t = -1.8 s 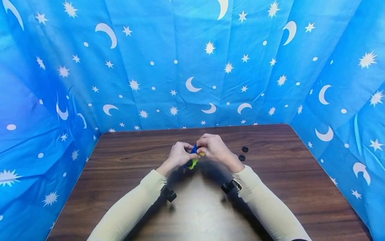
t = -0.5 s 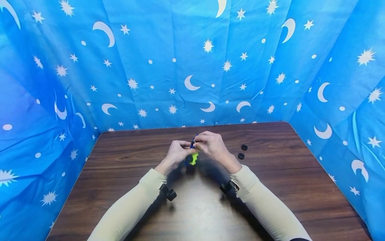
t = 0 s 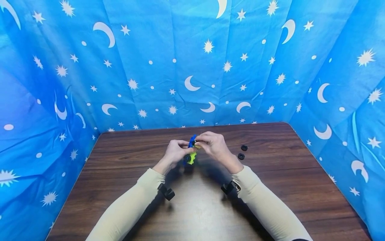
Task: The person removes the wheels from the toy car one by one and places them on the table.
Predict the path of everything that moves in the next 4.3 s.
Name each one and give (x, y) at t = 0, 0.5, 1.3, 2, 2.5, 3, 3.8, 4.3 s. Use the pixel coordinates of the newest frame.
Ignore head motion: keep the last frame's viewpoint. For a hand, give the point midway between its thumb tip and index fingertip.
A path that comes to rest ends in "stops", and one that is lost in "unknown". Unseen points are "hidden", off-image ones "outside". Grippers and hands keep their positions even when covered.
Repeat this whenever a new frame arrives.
small black toy wheel: (196, 141) (199, 140) (208, 140) (215, 142) (219, 144) (220, 147) (222, 150) (222, 153)
left hand: (198, 148) (196, 146) (195, 144) (193, 143) stops
right hand: (198, 141) (203, 138) (213, 138) (219, 140) (222, 142) (223, 145) (225, 149) (226, 151)

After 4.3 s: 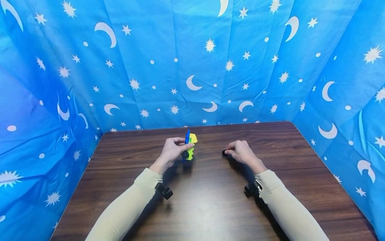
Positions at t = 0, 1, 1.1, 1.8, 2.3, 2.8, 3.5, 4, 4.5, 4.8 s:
right hand: (228, 151) (229, 151) (229, 151) (229, 150) (229, 150) (229, 150) (229, 150) (227, 146) (220, 143) (216, 142)

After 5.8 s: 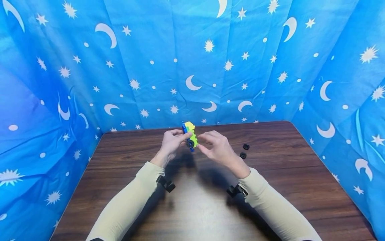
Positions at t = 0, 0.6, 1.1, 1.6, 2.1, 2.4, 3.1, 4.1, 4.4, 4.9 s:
small black toy wheel: (190, 143) (190, 143) (191, 143) (190, 144) (191, 145) (190, 147) hidden hidden hidden (199, 138)
right hand: (200, 141) (195, 142) (193, 143) (191, 144) (191, 144) (191, 146) (192, 146) (193, 144) (194, 142) (201, 137)

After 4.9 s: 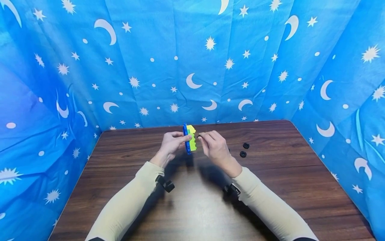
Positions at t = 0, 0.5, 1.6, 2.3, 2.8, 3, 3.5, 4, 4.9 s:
green, yellow and blue toy block car: (191, 139) (191, 140) (191, 144) (191, 150) (191, 151) (191, 151) (191, 151) (191, 151) (192, 156)
small black toy wheel: (200, 137) (208, 133) (223, 134) (228, 138) (229, 143) (230, 144) stops
left hand: (192, 136) (192, 137) (192, 141) (192, 146) (193, 148) (193, 147) (193, 147) (193, 147) (193, 151)
right hand: (202, 136) (211, 132) (226, 132) (231, 137) (232, 140) stops

